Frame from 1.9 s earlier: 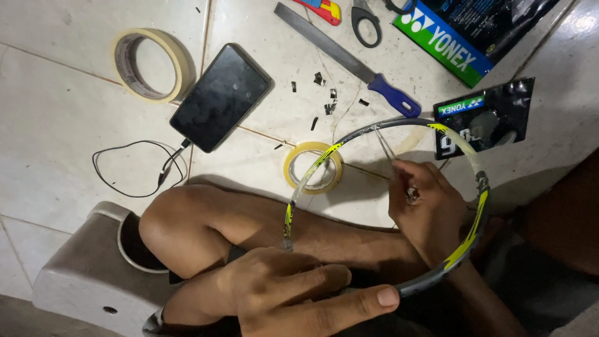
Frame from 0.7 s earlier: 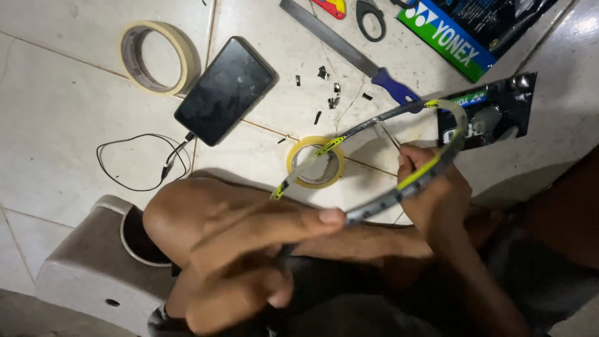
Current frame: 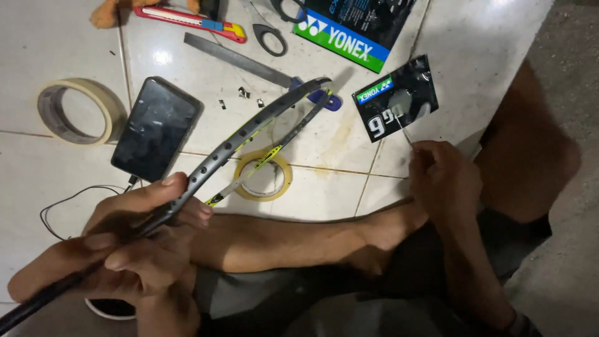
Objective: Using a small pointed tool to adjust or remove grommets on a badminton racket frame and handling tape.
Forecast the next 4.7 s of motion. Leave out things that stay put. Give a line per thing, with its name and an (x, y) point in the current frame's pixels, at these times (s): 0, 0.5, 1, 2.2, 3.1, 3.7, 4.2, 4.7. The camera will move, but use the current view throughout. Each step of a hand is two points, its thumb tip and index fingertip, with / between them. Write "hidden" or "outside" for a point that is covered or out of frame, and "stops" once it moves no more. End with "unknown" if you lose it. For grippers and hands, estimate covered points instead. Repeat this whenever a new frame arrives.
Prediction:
black and yellow badminton racket: (245, 150) (251, 151) (233, 150) (193, 153) (262, 171) (320, 201) (332, 210) (328, 212)
metal tweezers: (408, 139) (401, 142) (348, 149) (342, 137) (338, 140) (333, 164) (339, 171) (333, 171)
left hand: (107, 253)/(150, 185) (124, 248)/(100, 259) (140, 243)/(156, 234) (125, 228)/(121, 212) (225, 274)/(241, 229) (306, 297)/(324, 287) (313, 301)/(347, 302) (309, 296)/(343, 302)
right hand: (416, 160)/(419, 150) (408, 161)/(409, 149) (357, 163)/(353, 152) (354, 150)/(349, 143) (349, 159)/(347, 146) (337, 180)/(334, 173) (339, 176)/(334, 172) (332, 180)/(329, 175)

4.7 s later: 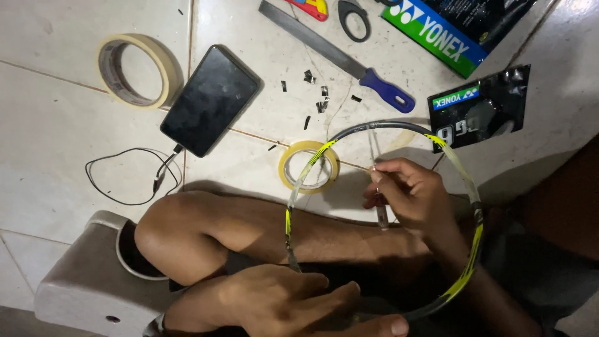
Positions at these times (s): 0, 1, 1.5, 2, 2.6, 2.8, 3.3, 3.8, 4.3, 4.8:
black and yellow badminton racket: (384, 223) (370, 189) (320, 125) (285, 82) (310, 118) (339, 150) (364, 184) (376, 196) (338, 138) (308, 116)
metal tweezers: (377, 171) (375, 148) (386, 136) (386, 139) (387, 138) (397, 140) (384, 147) (392, 142) (390, 141) (399, 131)
left hand: (348, 305)/(396, 327) outside/(339, 265) (173, 208)/(155, 201) (112, 119)/(113, 97) (183, 191)/(178, 189) (252, 240)/(221, 258) (307, 323)/(341, 239) (338, 327)/(365, 266) (222, 244)/(208, 241) (163, 175)/(147, 167)
right hand: (375, 181)/(372, 174) (386, 163)/(381, 152) (396, 152)/(393, 140) (396, 149)/(393, 139) (399, 152)/(396, 139) (403, 153)/(402, 139) (393, 162)/(391, 149) (401, 157)/(400, 148) (401, 155)/(399, 143) (410, 143)/(407, 134)

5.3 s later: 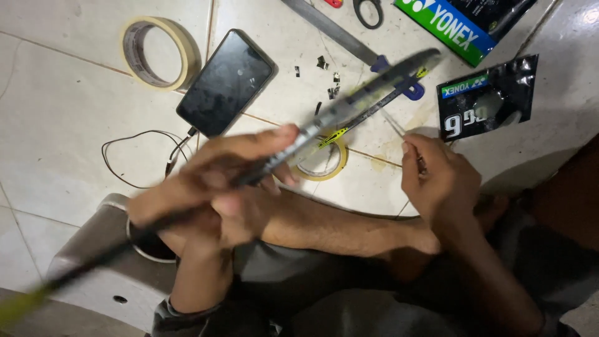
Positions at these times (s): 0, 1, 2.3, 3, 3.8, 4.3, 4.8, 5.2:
black and yellow badminton racket: (344, 112) (387, 159) (141, 70) (187, 69) (234, 82) (262, 84) stops
metal tweezers: (402, 134) (404, 145) (386, 113) (388, 122) (399, 134) (387, 142) (379, 142) (380, 142)
left hand: (229, 204)/(222, 206) (302, 290)/(349, 214) outside outside (26, 113)/(24, 84) (74, 119)/(74, 96) (81, 113)/(78, 90) (91, 108)/(85, 90)
right hand: (411, 151)/(409, 138) (408, 160)/(410, 145) (397, 128)/(394, 117) (401, 132)/(395, 121) (411, 150)/(410, 141) (397, 159)/(397, 153) (387, 159)/(387, 148) (388, 157)/(388, 149)

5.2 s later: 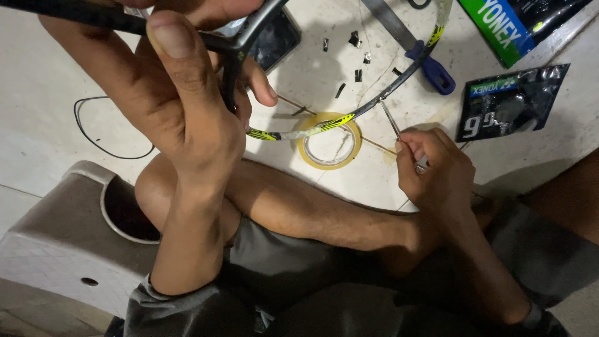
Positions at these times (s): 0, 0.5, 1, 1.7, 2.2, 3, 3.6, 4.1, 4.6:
black and yellow badminton racket: (339, 47) (351, 48) (358, 44) (365, 49) (370, 45) (363, 47) (420, 68) (428, 81) (426, 87)
metal tweezers: (397, 132) (415, 129) (490, 142) (466, 145) (408, 128) (405, 125) (409, 128) (407, 128) (413, 128)
left hand: (123, 39)/(119, 11) (147, 40)/(138, 11) (161, 32)/outside (185, 32)/outside (198, 29)/outside (209, 39)/(183, 5) (309, 149)/(289, 125) (321, 169)/(311, 153) (316, 190)/(294, 167)
right hand: (403, 148)/(405, 140) (420, 146)/(422, 137) (488, 162)/(498, 156) (466, 164)/(471, 158) (418, 144)/(416, 136) (411, 138)/(413, 129) (414, 145)/(417, 135) (413, 145)/(414, 134) (418, 143)/(422, 133)

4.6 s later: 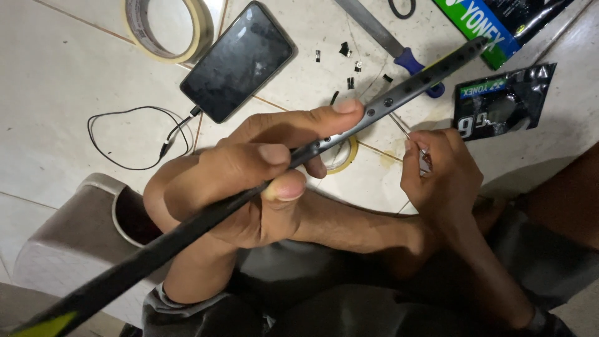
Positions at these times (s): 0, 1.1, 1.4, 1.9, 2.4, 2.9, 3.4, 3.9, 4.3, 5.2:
black and yellow badminton racket: (395, 96) (360, 77) (380, 82) (360, 79) (358, 77) (310, 40) (306, 38) (305, 38) (307, 38) (328, 66)
metal tweezers: (406, 133) (455, 137) (488, 149) (471, 146) (420, 144) (397, 132) (400, 128) (390, 133) stops
left hand: (296, 196)/(277, 174) (221, 102)/(192, 90) (212, 105)/(189, 88) (188, 106)/(170, 81) (203, 73)/(186, 44) outside outside outside/(211, 7) outside/(217, 10) (210, 51)/(183, 38)
right hand: (412, 148)/(415, 138) (459, 150)/(461, 141) (488, 166)/(497, 159) (468, 167)/(476, 156) (422, 161)/(426, 153) (403, 145)/(405, 140) (403, 141)/(407, 134) (396, 145)/(397, 139) (399, 144)/(399, 138) (402, 150)/(403, 141)

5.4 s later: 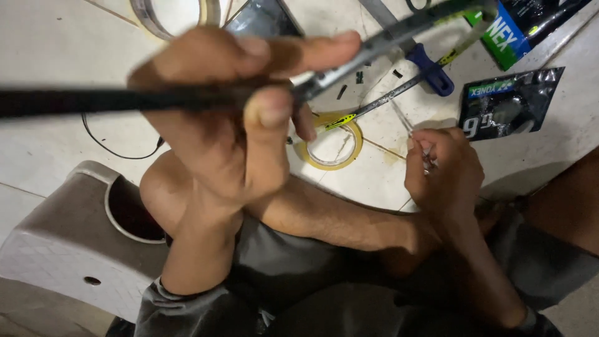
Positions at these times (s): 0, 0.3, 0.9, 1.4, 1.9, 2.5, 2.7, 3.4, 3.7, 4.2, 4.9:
black and yellow badminton racket: (393, 66) (415, 76) (312, 34) (312, 30) (311, 31) (316, 32) (321, 32) (372, 43) (431, 71) (447, 116) (457, 82)
metal tweezers: (410, 129) (412, 126) (408, 125) (410, 124) (402, 129) (408, 126) (398, 129) (402, 125) (404, 130) (401, 136) (401, 135)
left hand: (285, 84)/(258, 65) (318, 161)/(298, 130) outside outside outside outside outside (268, 74)/(245, 38) (322, 173)/(344, 143) (359, 234)/(406, 166) (339, 188)/(305, 172)
right hand: (414, 146)/(418, 138) (418, 144)/(421, 134) (414, 140)/(415, 133) (416, 138)/(415, 130) (409, 141)/(408, 136) (411, 139)/(414, 133) (403, 140)/(404, 134) (407, 143)/(408, 136) (407, 145)/(409, 135) (402, 161)/(407, 136) (406, 147)/(405, 142)

